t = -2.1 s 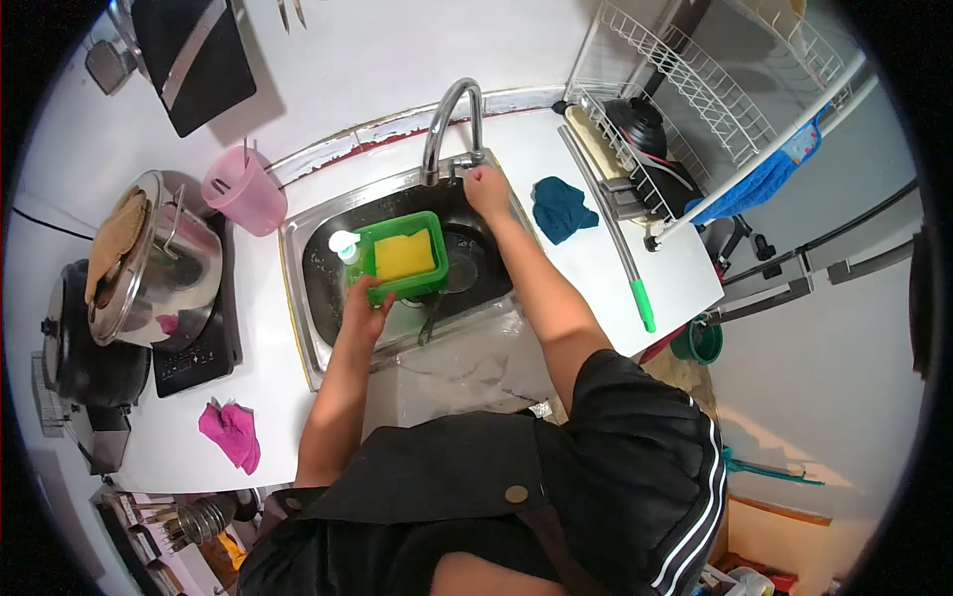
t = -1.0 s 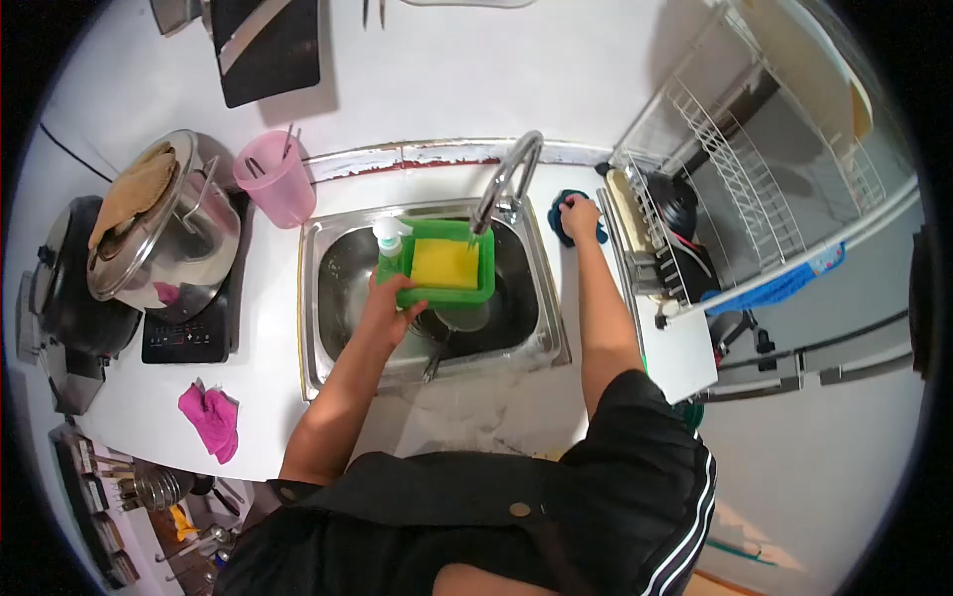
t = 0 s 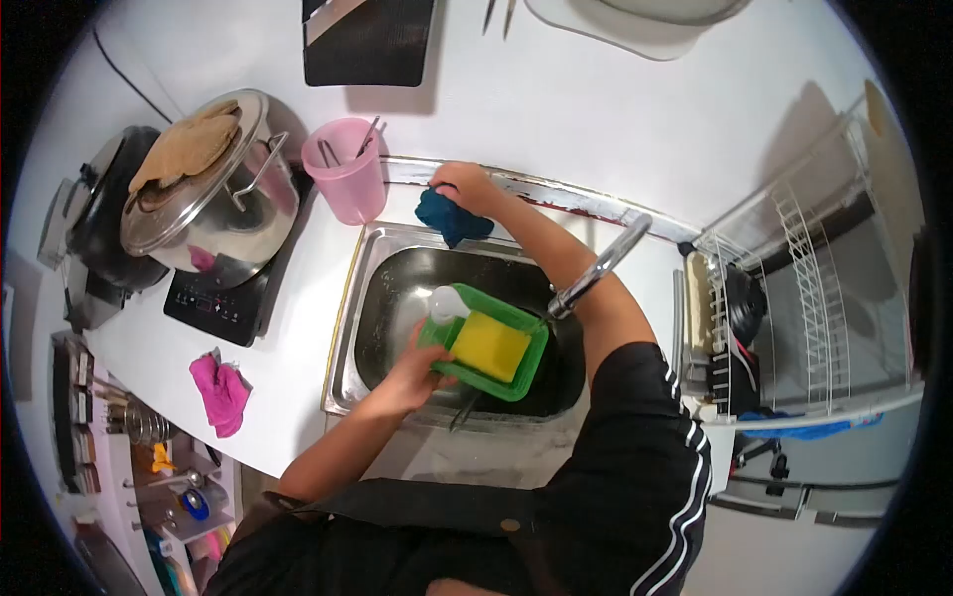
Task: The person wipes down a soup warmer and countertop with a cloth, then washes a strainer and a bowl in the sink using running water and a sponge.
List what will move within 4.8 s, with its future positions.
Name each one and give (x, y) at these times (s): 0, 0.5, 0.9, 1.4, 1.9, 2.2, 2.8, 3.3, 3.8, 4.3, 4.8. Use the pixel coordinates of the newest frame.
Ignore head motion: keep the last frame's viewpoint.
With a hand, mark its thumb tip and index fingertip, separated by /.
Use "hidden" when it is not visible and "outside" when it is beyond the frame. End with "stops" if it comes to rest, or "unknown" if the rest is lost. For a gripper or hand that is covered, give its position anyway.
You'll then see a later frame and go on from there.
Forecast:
green soap dispenser caddy: (485, 343) (471, 353) (470, 356) (491, 349) (467, 357) (478, 356) (499, 347) (501, 353) (501, 360) (488, 358) (497, 358)
yellow sponge: (490, 346) (477, 353) (476, 358) (496, 351) (473, 358) (484, 357) (505, 349) (507, 353) stops
dark teal cloth: (451, 218) (425, 214) (418, 210) (551, 243) (411, 242) (482, 245) (561, 226) (543, 225) (560, 225) (547, 258) (598, 297)
left hand: (450, 358)/(439, 316) (438, 369)/(421, 333) (440, 372)/(422, 335) (454, 366)/(445, 329) (434, 376)/(416, 339) (443, 370)/(441, 352) (458, 360)/(461, 347) (463, 365)/(465, 351) (465, 374)/(457, 337) (451, 369)/(453, 351) (460, 368)/(461, 352)
right hand: (441, 198)/(438, 190) (400, 199)/(396, 192) (407, 228)/(393, 207) (548, 261)/(550, 217) (418, 257)/(393, 245) (504, 261)/(487, 263) (537, 250)/(547, 239) (550, 236)/(546, 233) (569, 235)/(561, 232) (540, 270)/(537, 253) (577, 321)/(573, 306)

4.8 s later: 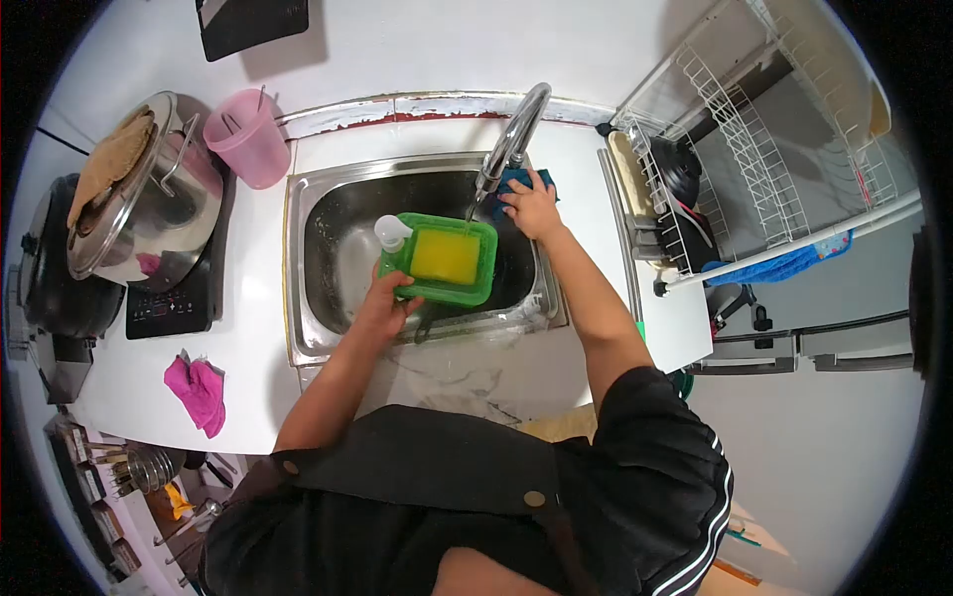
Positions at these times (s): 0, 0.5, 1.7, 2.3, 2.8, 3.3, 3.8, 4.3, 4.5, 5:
green soap dispenser caddy: (439, 259) (441, 250) (431, 247) (395, 233) (381, 238) (381, 233) (409, 142) (418, 123) stops
yellow sponge: (445, 256) (448, 246) (437, 242) (405, 231) (390, 240) (386, 229) (414, 140) (420, 120) (415, 116) (442, 112)
dark teal cloth: (526, 185) (533, 305) (591, 215) stops
left hand: (406, 278)/(404, 265) (412, 267)/(407, 253) (406, 265)/(384, 236) (366, 253)/(339, 219) (352, 254)/(323, 216) (347, 247)/(340, 231) (379, 147)/(367, 136) (384, 108)/(360, 86) (387, 91)/(387, 80) (387, 93)/(388, 94)
right hand: (511, 211)/(503, 198) (528, 332)/(527, 318) (504, 187)/(495, 176) (477, 197)/(470, 191) (434, 256)/(422, 249) (437, 212)/(440, 206) (449, 138)/(457, 136) (420, 127)/(452, 107) (408, 128)/(444, 107) (443, 95)/(454, 85)

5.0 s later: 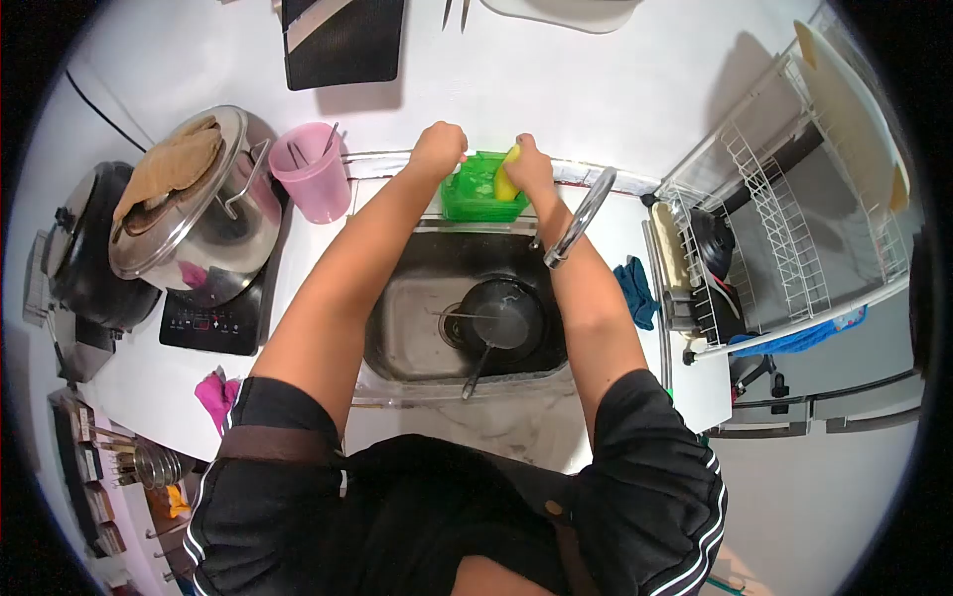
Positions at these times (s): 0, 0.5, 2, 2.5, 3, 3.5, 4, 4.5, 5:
yellow sponge: (506, 176) (503, 176) (507, 167) (509, 163) (510, 165) (510, 163) (469, 177) (488, 153) hidden
left hand: (458, 152)/(458, 152) (459, 151)/(460, 146) (462, 151)/(460, 150) (461, 155)/(462, 148) (459, 139)/(457, 147) (460, 151)/(460, 150) (416, 246)/(413, 229) (357, 353)/(355, 339) (348, 374)/(342, 359)
right hand: (508, 159)/(519, 150) (503, 157)/(506, 145) (505, 143)/(509, 135) (507, 138)/(512, 131) (507, 137)/(513, 130) (502, 140)/(510, 134) (465, 192)/(473, 171) (473, 146)/(483, 145) (475, 189)/(480, 177)

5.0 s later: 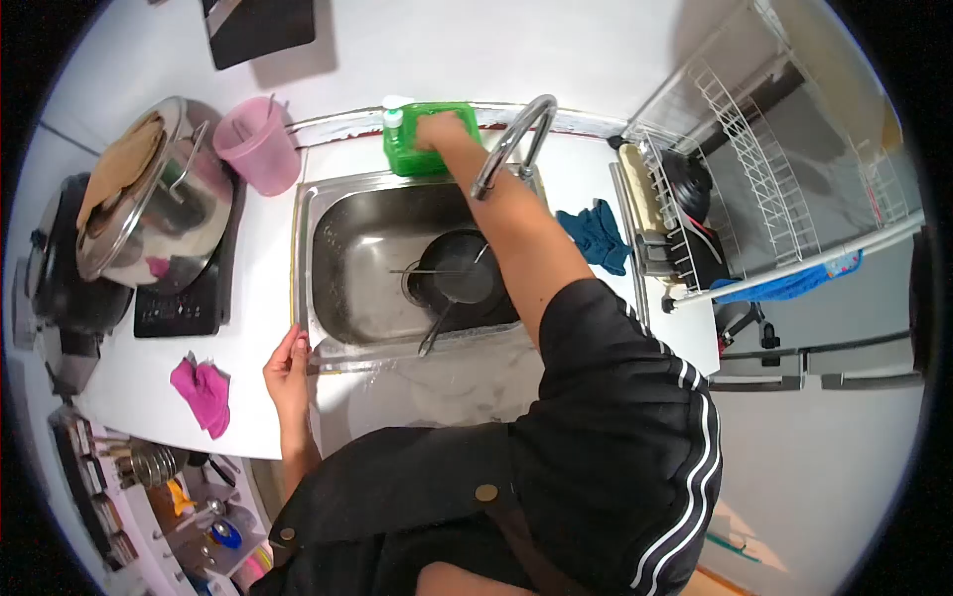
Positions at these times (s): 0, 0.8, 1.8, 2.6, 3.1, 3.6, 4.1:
yellow sponge: hidden hidden (462, 146) (448, 227) (418, 273) (498, 251) (462, 230)
metal mesh strainer: (465, 277) (465, 277) (465, 277) (465, 277) (465, 277) (465, 276) (474, 251)
thin metal stick: (423, 271) (423, 271) (418, 216) (431, 248) (368, 210) (471, 293) (437, 264)
left hand: (299, 342)/(294, 326) (276, 335)/(280, 321) (401, 252)/(404, 249) (418, 270)/(418, 268) (381, 215)/(394, 223) (455, 314)/(440, 305) (445, 285)/(453, 282)
right hand: (423, 141)/(429, 129) (421, 141)/(422, 133) (463, 122)/(451, 125) (462, 198)/(445, 206) (411, 287)/(418, 269) (488, 259)/(494, 251) (469, 241)/(486, 220)

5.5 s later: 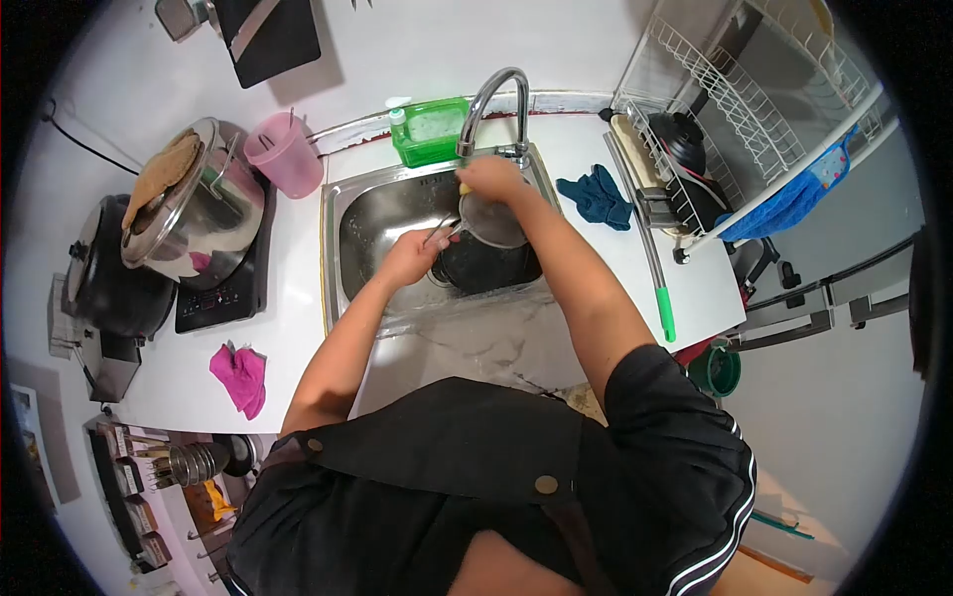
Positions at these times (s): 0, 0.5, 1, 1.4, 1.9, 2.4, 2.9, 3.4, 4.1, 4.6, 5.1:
yellow sponge: (466, 188) (452, 190) (511, 193) (456, 209) (445, 194) (455, 202) (492, 190) (438, 191) (494, 216) (450, 205) (407, 196)
metal mesh strainer: (493, 218) (486, 215) (477, 196) (457, 160) (451, 175) (474, 201) (472, 219) (470, 188) (417, 186) (398, 190) (441, 183)
thin metal stick: (436, 231) (426, 228) (429, 229) (428, 210) (417, 215) (428, 235) (421, 252) hidden hidden hidden hidden
left hand: (445, 243)/(452, 241) (435, 237)/(440, 236) (443, 235)/(448, 230) (439, 214)/(441, 208) (435, 226)/(440, 223) (440, 248)/(446, 245) (408, 249)/(422, 238) (427, 240)/(417, 251) (385, 239)/(381, 248) (378, 249)/(377, 249) (400, 244)/(398, 244)
right hand: (464, 180)/(472, 183) (442, 193)/(451, 189) (518, 179)/(514, 190) (467, 184)/(465, 188) (442, 200)/(449, 189) (444, 213)/(455, 186) (486, 201)/(490, 185) (441, 215)/(435, 189) (500, 218)/(480, 215) (450, 202)/(441, 195) (428, 206)/(412, 186)

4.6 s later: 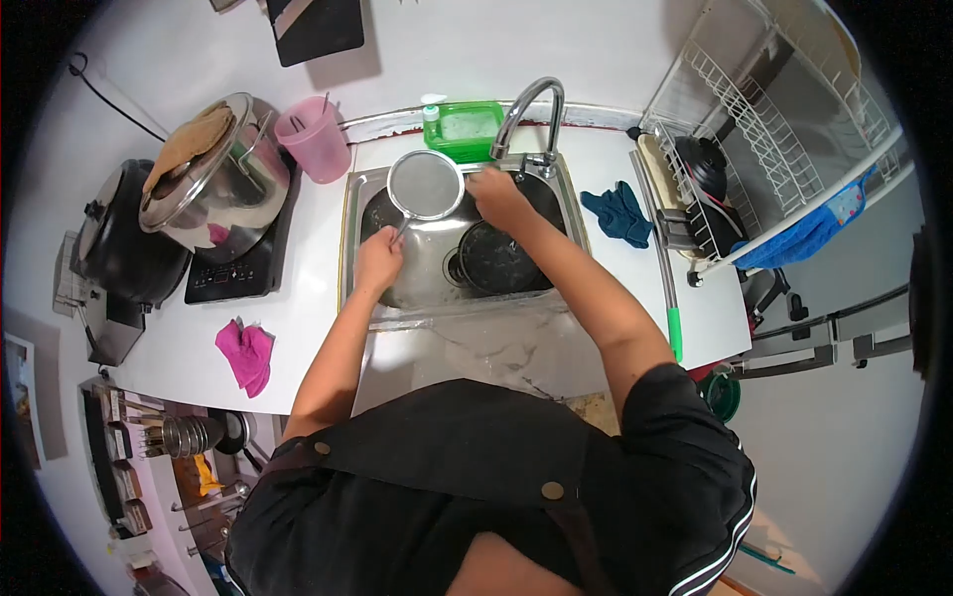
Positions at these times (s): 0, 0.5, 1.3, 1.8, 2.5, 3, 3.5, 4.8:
yellow sponge: (477, 206) (436, 191) (439, 245) (452, 207) (480, 136) (475, 122) stops
metal mesh strainer: (426, 185) (470, 183) (456, 170) (444, 163) (334, 181) (422, 191) (480, 196) (460, 210)
thin metal stick: hidden hidden (374, 274) (373, 267) (373, 256) (413, 259) hidden (433, 245)
left hand: (401, 241)/(400, 241) (424, 238)/(422, 238) (420, 226)/(419, 222) (437, 219)/(438, 226) (327, 192)/(341, 196) (407, 185)/(407, 192) (466, 205)/(466, 191) (458, 195)/(462, 197)
right hand: (476, 203)/(469, 194) (456, 204)/(442, 182) (448, 243)/(440, 221) (444, 196)/(450, 195) (465, 145)/(472, 137) (512, 176)/(509, 179) (479, 159)/(475, 162) (479, 161)/(472, 162)

